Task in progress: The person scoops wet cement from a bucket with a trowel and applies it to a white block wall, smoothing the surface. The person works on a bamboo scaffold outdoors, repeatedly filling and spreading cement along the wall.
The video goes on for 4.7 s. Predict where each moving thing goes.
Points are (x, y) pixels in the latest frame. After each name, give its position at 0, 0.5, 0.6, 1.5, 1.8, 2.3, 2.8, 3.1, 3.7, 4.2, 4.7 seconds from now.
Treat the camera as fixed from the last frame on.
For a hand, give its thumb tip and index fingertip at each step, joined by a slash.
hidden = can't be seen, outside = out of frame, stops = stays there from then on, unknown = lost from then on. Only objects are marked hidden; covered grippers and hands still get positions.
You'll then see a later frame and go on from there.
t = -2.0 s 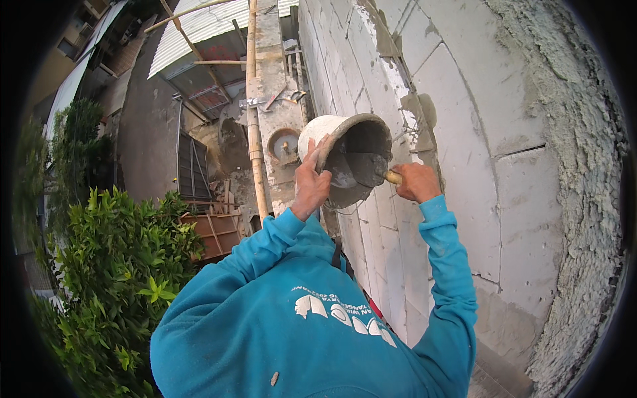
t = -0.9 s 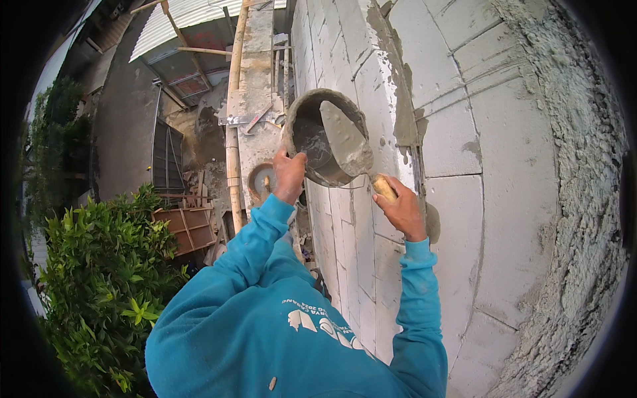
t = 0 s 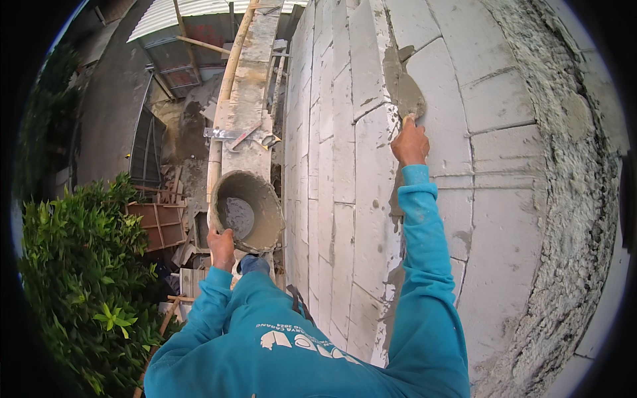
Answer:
white cement bucket: (247, 211) (240, 205) (243, 203) (304, 219) (328, 251) (320, 228) (319, 173) (283, 182) (224, 210) (224, 209) (217, 212)
wooden-handled trowel: (410, 107) (412, 110) (415, 107) (334, 231) (334, 264) (333, 259) (401, 175) (417, 97) (411, 65) (379, 55) (387, 93)
left hand: (232, 233)/(221, 216) (221, 228)/(213, 212) (224, 227)/(215, 209) (276, 241)/(279, 203) (292, 261)/(304, 228) (290, 246)/(288, 217) (294, 190)/(288, 173) (259, 203)/(253, 192) (209, 232)/(199, 218) (205, 234)/(197, 219) (198, 235)/(188, 216)
right hand: (401, 138)/(414, 118) (405, 144)/(415, 119) (404, 142)/(418, 118) (347, 262)/(345, 240) (352, 289)/(352, 269) (343, 292)/(348, 270) (407, 207)/(407, 192) (412, 118)/(421, 112) (397, 89)/(410, 77) (370, 53)/(371, 53) (379, 102)/(375, 96)

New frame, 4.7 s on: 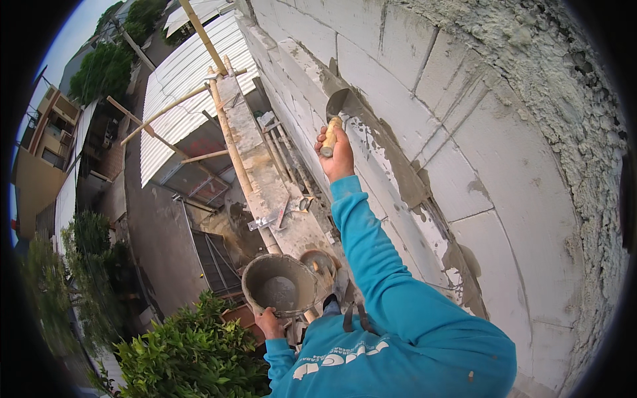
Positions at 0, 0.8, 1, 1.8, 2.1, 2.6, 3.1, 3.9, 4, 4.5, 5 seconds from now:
white cement bucket: (280, 285) (301, 288) (297, 290) (283, 283) (290, 282) stops
wooden-handled trowel: (335, 115) (349, 148) (334, 125) (316, 155) (348, 176) (349, 173) (351, 175) (350, 175) (352, 176) (349, 176) (345, 168)
left hand: (271, 309)/(258, 298) (295, 312)/(285, 303) (291, 314)/(279, 304) (280, 307)/(271, 301) stops
right hand: (335, 127)/(330, 125) (341, 162)/(350, 156) (322, 131)/(333, 129) (315, 180)/(324, 169) (347, 196)/(353, 189) (349, 192)/(354, 187) (351, 195)/(355, 191) (352, 191)/(355, 189) (354, 193)/(356, 190) (348, 195)/(352, 190) (345, 189)/(350, 184)

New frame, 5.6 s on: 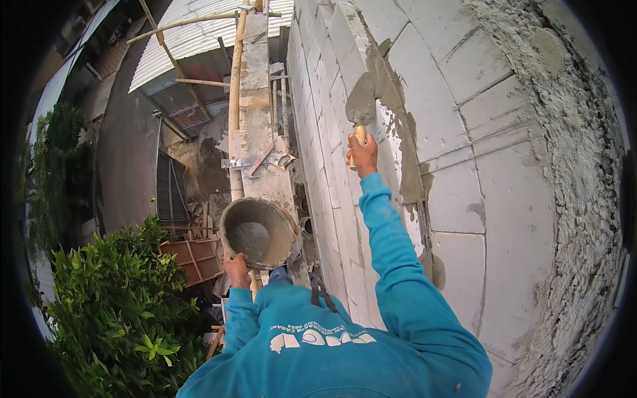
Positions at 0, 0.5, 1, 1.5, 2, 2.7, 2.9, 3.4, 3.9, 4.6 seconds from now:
white cement bucket: (259, 233) (255, 237) (263, 239) (273, 241) (254, 240) (249, 238) (244, 240) (251, 227) (270, 237) (319, 240)
wooden-handled trowel: (360, 116) (376, 127) (391, 183) (390, 135) (380, 94) (363, 60) (355, 54) (334, 133) (348, 251) (341, 279)
left hand: (244, 256)/(236, 245) (240, 259)/(232, 247) (244, 260)/(237, 247) (256, 263)/(249, 247) (240, 264)/(232, 252) (235, 261)/(227, 251) (232, 264)/(222, 253) (235, 250)/(228, 238) (252, 257)/(246, 243) (289, 261)/(286, 242)
right hand: (351, 135)/(353, 135) (382, 145)/(368, 137) (392, 204)/(378, 192) (386, 144)/(383, 145) (374, 102)/(372, 111) (358, 70)/(359, 74) (349, 63)/(350, 67) (325, 151)/(326, 153) (341, 273)/(343, 271) (339, 303)/(338, 299)

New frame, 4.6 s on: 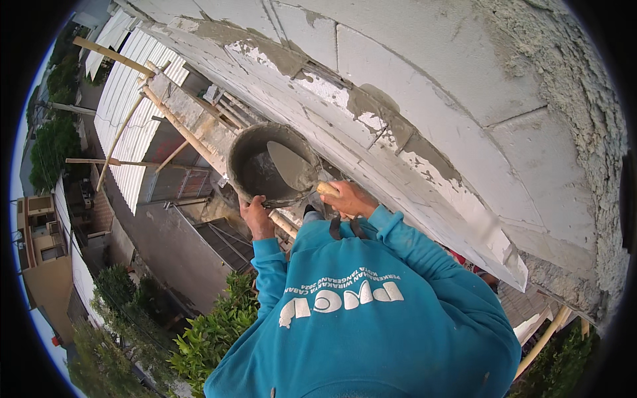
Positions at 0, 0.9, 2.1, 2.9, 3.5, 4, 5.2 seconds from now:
white cement bucket: (273, 164) (296, 161) (277, 179) (264, 258) (257, 215) (259, 193) (278, 280)
wooden-handled trowel: (306, 177) (339, 183) (304, 183) (324, 113) (290, 179) (302, 186) (320, 142)
left hand: (262, 198)/(251, 187) (276, 190)/(263, 168) (277, 209)/(262, 200) (276, 276)/(266, 277) (269, 236)/(245, 228) (264, 229)/(246, 206) (288, 302)/(276, 303)
right hand: (320, 198)/(325, 197) (350, 188)/(349, 167) (332, 197)/(331, 183) (341, 134)/(348, 132) (322, 180)/(309, 168) (328, 188)/(317, 179) (332, 150)/(337, 147)

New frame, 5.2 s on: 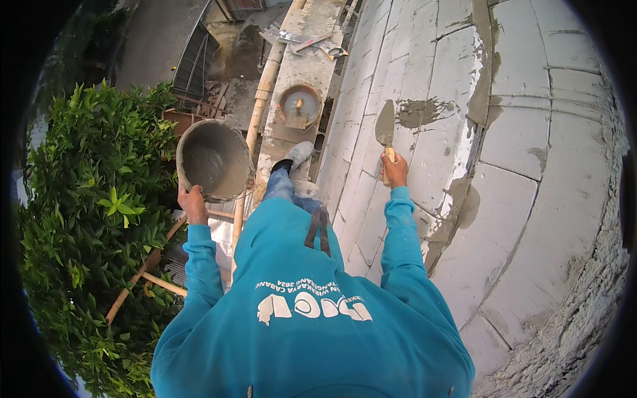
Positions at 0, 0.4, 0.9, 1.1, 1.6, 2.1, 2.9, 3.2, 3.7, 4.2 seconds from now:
white cement bucket: (214, 160) (212, 167) (237, 147) (242, 144) (229, 156) (230, 157) (233, 153) (222, 163) (227, 158) (232, 154)
wooden-handled trowel: (386, 138) (396, 127) (410, 133) (392, 117) (416, 117) (417, 107) (413, 82) (408, 87) (419, 99) (385, 88)
left hand: (198, 188)/(187, 173) (194, 196)/(184, 180) (216, 176)/(209, 160) (222, 171)/(214, 155) (214, 184)/(205, 170) (212, 185)/(203, 170) (213, 184)/(205, 168) (206, 193)/(197, 179) (209, 188)/(201, 174) (212, 182)/(205, 168)
right hand: (383, 154)/(385, 156) (384, 144)/(392, 145) (392, 153)/(407, 150) (385, 148)/(401, 138) (412, 130)/(410, 133) (408, 124)/(416, 123) (413, 95)/(408, 95) (403, 100)/(404, 102) (408, 113)/(421, 111) (382, 120)/(399, 103)

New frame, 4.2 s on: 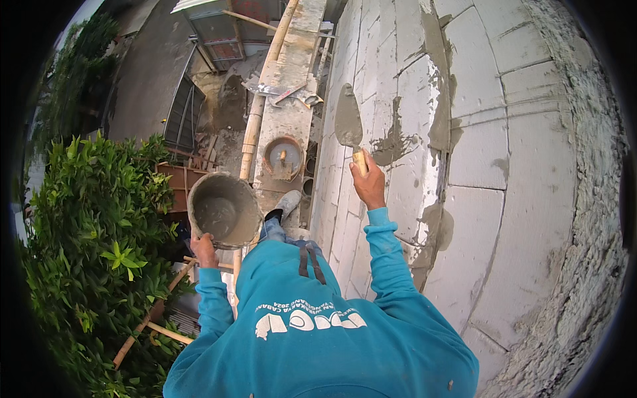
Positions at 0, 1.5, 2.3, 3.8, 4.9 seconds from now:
white cement bucket: (225, 210) (218, 219) (244, 190) (340, 172) (280, 166)
wooden-handled trowel: (351, 134) (384, 145) (383, 195) (357, 193) (303, 196)
left hand: (210, 236)/(202, 224) (207, 245)/(197, 233) (223, 213)/(217, 195) (304, 196)/(322, 165) (255, 192)/(246, 173)
right hand: (352, 165)/(366, 146) (371, 150)/(375, 156) (368, 202)/(367, 207) (361, 209)/(373, 210) (317, 226)/(325, 212)

